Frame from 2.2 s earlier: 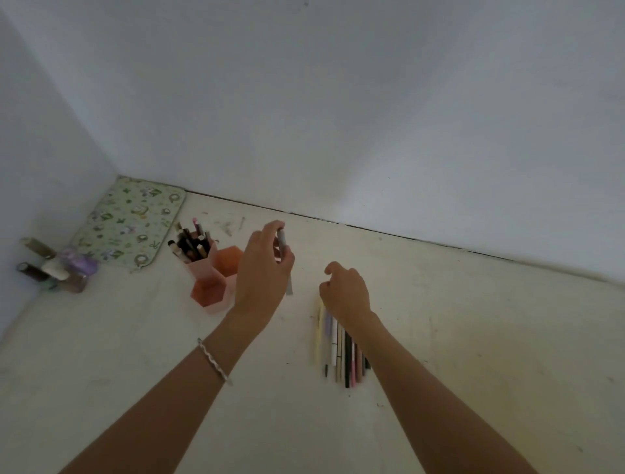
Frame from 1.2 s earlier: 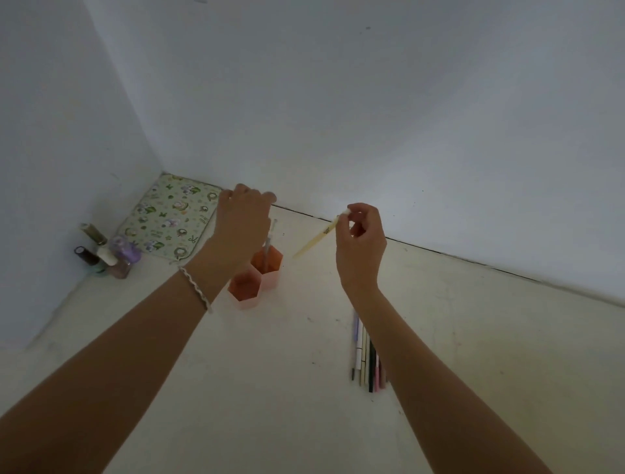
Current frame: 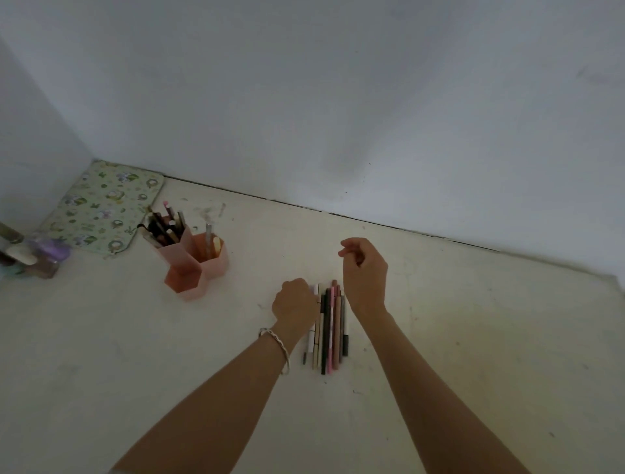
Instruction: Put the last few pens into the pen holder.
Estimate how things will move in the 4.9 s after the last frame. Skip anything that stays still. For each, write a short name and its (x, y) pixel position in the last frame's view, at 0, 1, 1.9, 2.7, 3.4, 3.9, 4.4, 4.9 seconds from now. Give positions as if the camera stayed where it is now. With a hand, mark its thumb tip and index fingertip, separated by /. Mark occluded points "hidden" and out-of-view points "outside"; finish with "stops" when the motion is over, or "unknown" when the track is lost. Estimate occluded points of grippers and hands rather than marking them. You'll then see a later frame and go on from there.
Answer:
lavender brush-tipped pen: (307, 337) (244, 223) (201, 227) stops
slim white pen: (312, 327) (300, 301) (207, 246) (210, 257) stops
slim beige-gold pen: (316, 335) (316, 335) (316, 335) (319, 325) (305, 284) (267, 246) (203, 250) hidden
white pen with dark gray cap: (346, 330) (346, 330) (346, 330) (346, 330) (377, 331) (368, 281) (292, 237) (214, 239)
left hand: (312, 294)/(302, 296) (238, 191)/(236, 173) (157, 173)/(166, 152) (321, 309)/(313, 298) (310, 264)/(307, 260) (260, 222)/(254, 187) (209, 217)/(207, 214) (165, 186)/(172, 166)
right hand: (354, 255)/(342, 246) (303, 272)/(313, 285) (220, 227)/(218, 224) (377, 256)/(367, 245) (384, 310)/(384, 307) (369, 270)/(380, 248) (305, 225)/(321, 208) (222, 233)/(220, 225)

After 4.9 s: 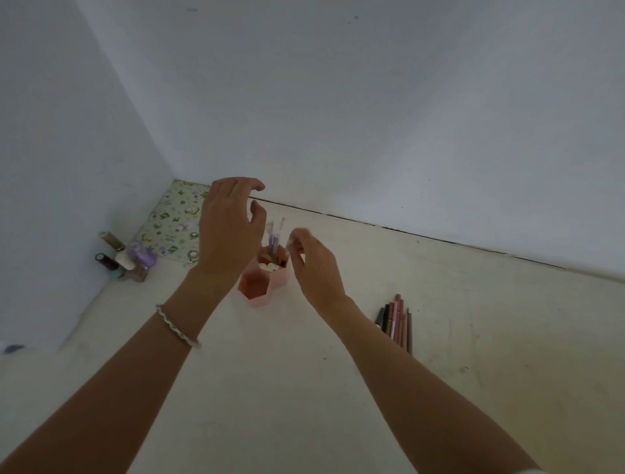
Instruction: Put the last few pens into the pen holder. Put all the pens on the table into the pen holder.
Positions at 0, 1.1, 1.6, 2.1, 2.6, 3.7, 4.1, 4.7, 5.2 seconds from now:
white pen with black cap: (380, 318) (387, 253) (354, 237) (276, 235) hidden hidden hidden hidden hidden
gray pen: (409, 332) (409, 332) (425, 306) (354, 246) (293, 242) (288, 253) stops
slim black pen: (386, 318) (386, 318) (386, 318) (386, 318) (386, 318) (372, 286) (356, 253) (271, 247) (266, 241)
peach pen: (404, 331) (404, 331) (404, 331) (404, 331) (404, 331) (404, 331) (416, 304) (358, 246) (291, 237)
left hand: (251, 203)/(257, 186) (374, 247)/(378, 216) (342, 226)/(342, 198) (274, 218)/(276, 207) (256, 205)/(261, 184) (375, 267)/(374, 242) (359, 231)/(361, 203) (277, 218)/(271, 222) (257, 192)/(260, 195)
right hand: (292, 245)/(290, 238) (414, 318)/(417, 314) (420, 286)/(429, 274) (370, 232)/(380, 217) (304, 234)/(303, 224) (415, 319)/(422, 316) (415, 291)/(418, 273) (374, 232)/(383, 217) (298, 242)/(295, 220)

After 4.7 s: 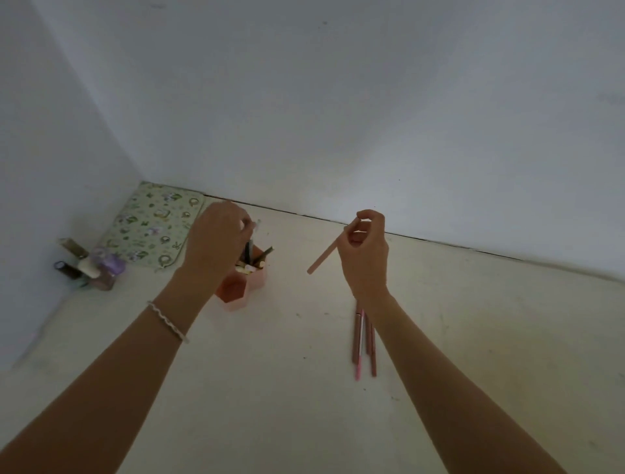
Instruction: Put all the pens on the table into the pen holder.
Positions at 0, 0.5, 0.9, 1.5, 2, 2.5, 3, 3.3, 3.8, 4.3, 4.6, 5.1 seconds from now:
peach pen: (334, 245) (267, 239) (262, 241) (256, 247) (256, 246) (256, 246) (256, 246) hidden hidden hidden hidden hidden
rose-brown pen with silver band: (356, 332) (356, 332) (356, 332) (356, 332) (356, 332) (367, 313) (354, 255) (324, 229) (278, 213) (245, 238) (247, 250) hidden
thin reddish-brown pencil: (372, 348) (372, 348) (372, 348) (372, 348) (372, 348) (372, 348) (381, 336) (382, 319) (369, 293) (317, 231) (284, 225) (257, 242)
rose-brown pen with silver band: (368, 332) (368, 332) (368, 332) (368, 332) (368, 332) (368, 332) (382, 323) (390, 302) (355, 300) stops
left hand: (253, 220)/(246, 224) (232, 193)/(234, 196) (254, 189)/(257, 193) (220, 187)/(231, 190) (340, 265)/(338, 261) (359, 317)/(353, 309) (346, 247)/(342, 211) (316, 221)/(311, 189) (273, 200)/(262, 171) (250, 219)/(247, 217) (229, 199)/(232, 191) (314, 240)/(317, 229)
right hand: (348, 231)/(357, 217) (274, 243)/(271, 221) (269, 230)/(265, 221) (264, 238)/(260, 238) (373, 238)/(366, 219) (421, 291)/(410, 281) (370, 309)/(372, 318) (370, 295)/(375, 293) (368, 272)/(373, 267) (339, 211)/(353, 202) (308, 208)/(314, 203) (354, 240)/(348, 221)

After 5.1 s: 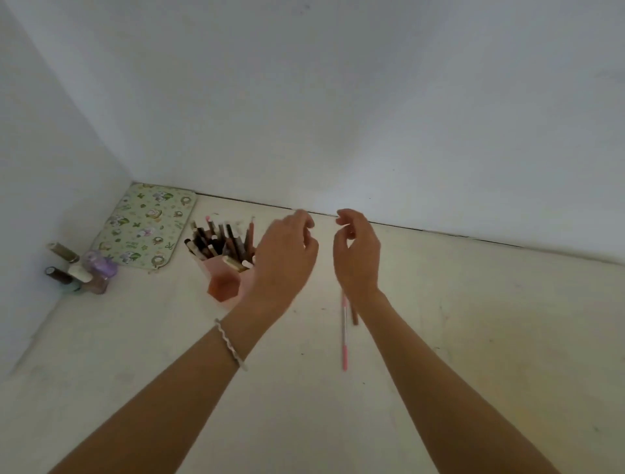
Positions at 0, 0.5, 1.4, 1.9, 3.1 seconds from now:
pink hexagonal pen holder: (228, 276) (228, 276) (228, 276) (228, 276) (208, 212)
pink and silver pen: (344, 330) (336, 304) (229, 203) (236, 239) (236, 239)
rose-brown pen with silver band: (354, 314) (354, 314) (315, 212) (251, 224) (234, 187)
left hand: (305, 235)/(308, 224) (339, 296)/(331, 266) (233, 206)/(230, 187) (192, 187)/(195, 171) (200, 204)/(192, 186)
right hand: (347, 234)/(340, 214) (397, 263)/(389, 249) (323, 210)/(336, 176) (263, 220)/(262, 195) (213, 208)/(229, 214)

